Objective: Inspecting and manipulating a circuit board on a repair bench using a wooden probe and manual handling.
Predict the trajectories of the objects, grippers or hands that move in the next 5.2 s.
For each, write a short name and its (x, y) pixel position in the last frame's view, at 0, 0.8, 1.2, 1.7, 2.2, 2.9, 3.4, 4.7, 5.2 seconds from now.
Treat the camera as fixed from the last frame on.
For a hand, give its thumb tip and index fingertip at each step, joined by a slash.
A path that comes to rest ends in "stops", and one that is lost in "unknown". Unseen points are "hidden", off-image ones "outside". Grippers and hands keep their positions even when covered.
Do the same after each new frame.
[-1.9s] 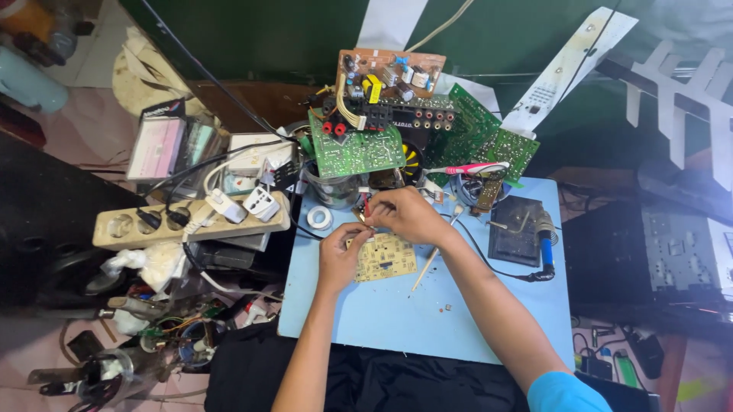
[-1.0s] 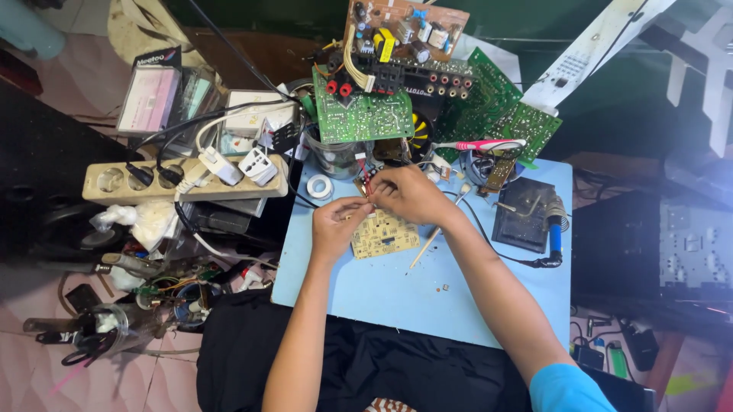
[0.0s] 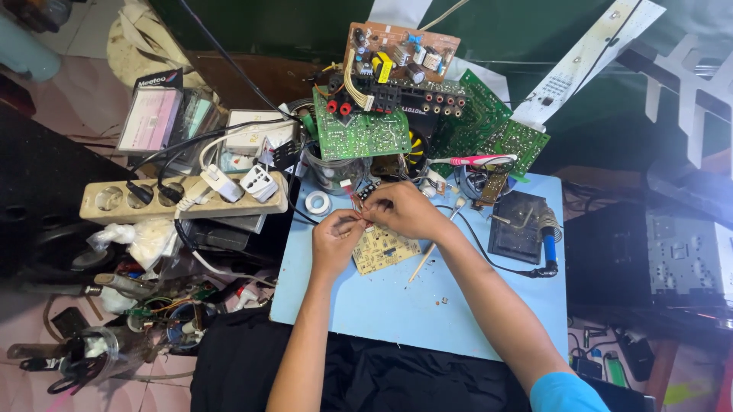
right hand: (366, 214)/(364, 211) (366, 214)/(361, 207) (358, 209)/(355, 198) (362, 204)/(365, 192) (366, 196)/(369, 180) (364, 189)/(363, 174) (368, 187)/(373, 172) (364, 212)/(358, 191) (366, 208)/(359, 197)

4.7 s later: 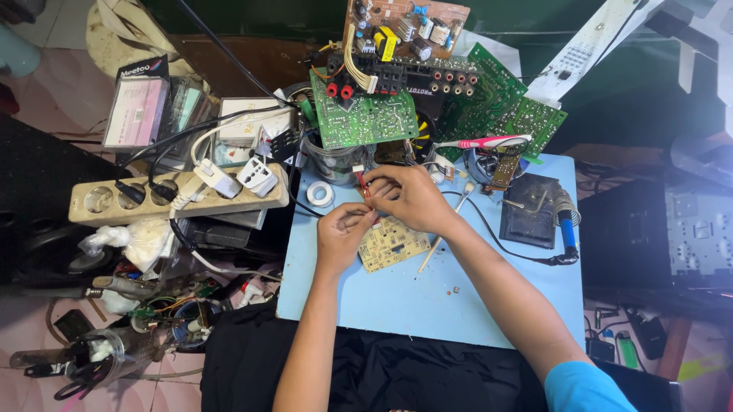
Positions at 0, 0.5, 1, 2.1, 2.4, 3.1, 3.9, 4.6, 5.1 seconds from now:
red wire with white connector: (366, 192) (367, 192) (370, 194) (375, 195) (371, 196) (372, 194) (369, 203) (372, 205) (373, 211)
right hand: (370, 203)/(362, 181) (372, 199)/(365, 187) (370, 195)/(373, 175) (372, 192)/(385, 176) (370, 196)/(385, 183) (368, 192)/(386, 179) (366, 192)/(357, 177) (367, 190)/(368, 182) (366, 192)/(363, 188)

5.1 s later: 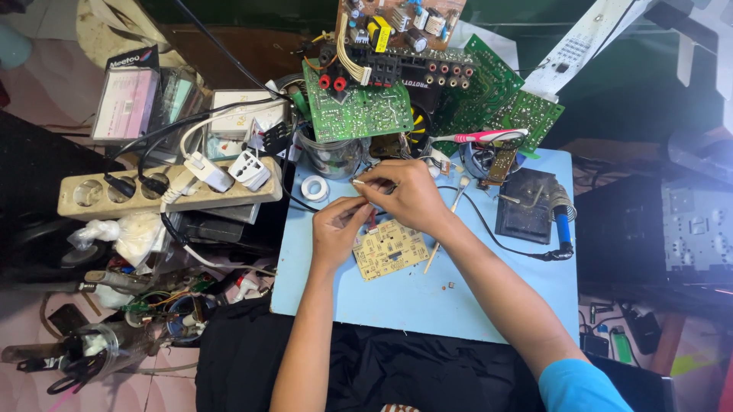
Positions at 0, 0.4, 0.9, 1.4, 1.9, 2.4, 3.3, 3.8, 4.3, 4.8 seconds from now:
red wire with white connector: (368, 205) (368, 207) (376, 189) (363, 187) (364, 187) (363, 191) (364, 194) (371, 199) (372, 203) (369, 205)
left hand: (370, 205)/(368, 197) (366, 204)/(364, 197) (383, 215)/(371, 196) (376, 213)/(365, 198) (370, 211)/(363, 198) (369, 212)/(363, 197) (376, 216)/(367, 200) (378, 215)/(370, 201) (380, 216)/(374, 204) (382, 222)/(375, 210)
right hand: (360, 186)/(357, 182) (365, 193)/(363, 185) (371, 170)/(370, 164) (369, 198)/(364, 160) (374, 193)/(367, 181) (371, 201)/(366, 187) (370, 202)/(363, 189) (373, 196)/(364, 169) (371, 195)/(368, 179) (362, 190)/(362, 178)

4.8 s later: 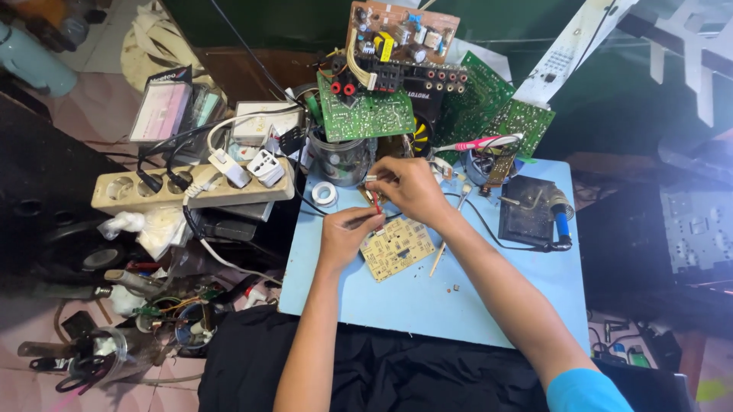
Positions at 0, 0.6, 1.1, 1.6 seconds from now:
left hand: (387, 219)/(381, 208) (376, 211)/(372, 203) (363, 204)/(361, 196) (366, 206)/(366, 201)
right hand: (369, 187)/(368, 175) (360, 193)/(356, 180) (377, 226)/(375, 218) (376, 227)/(378, 226)

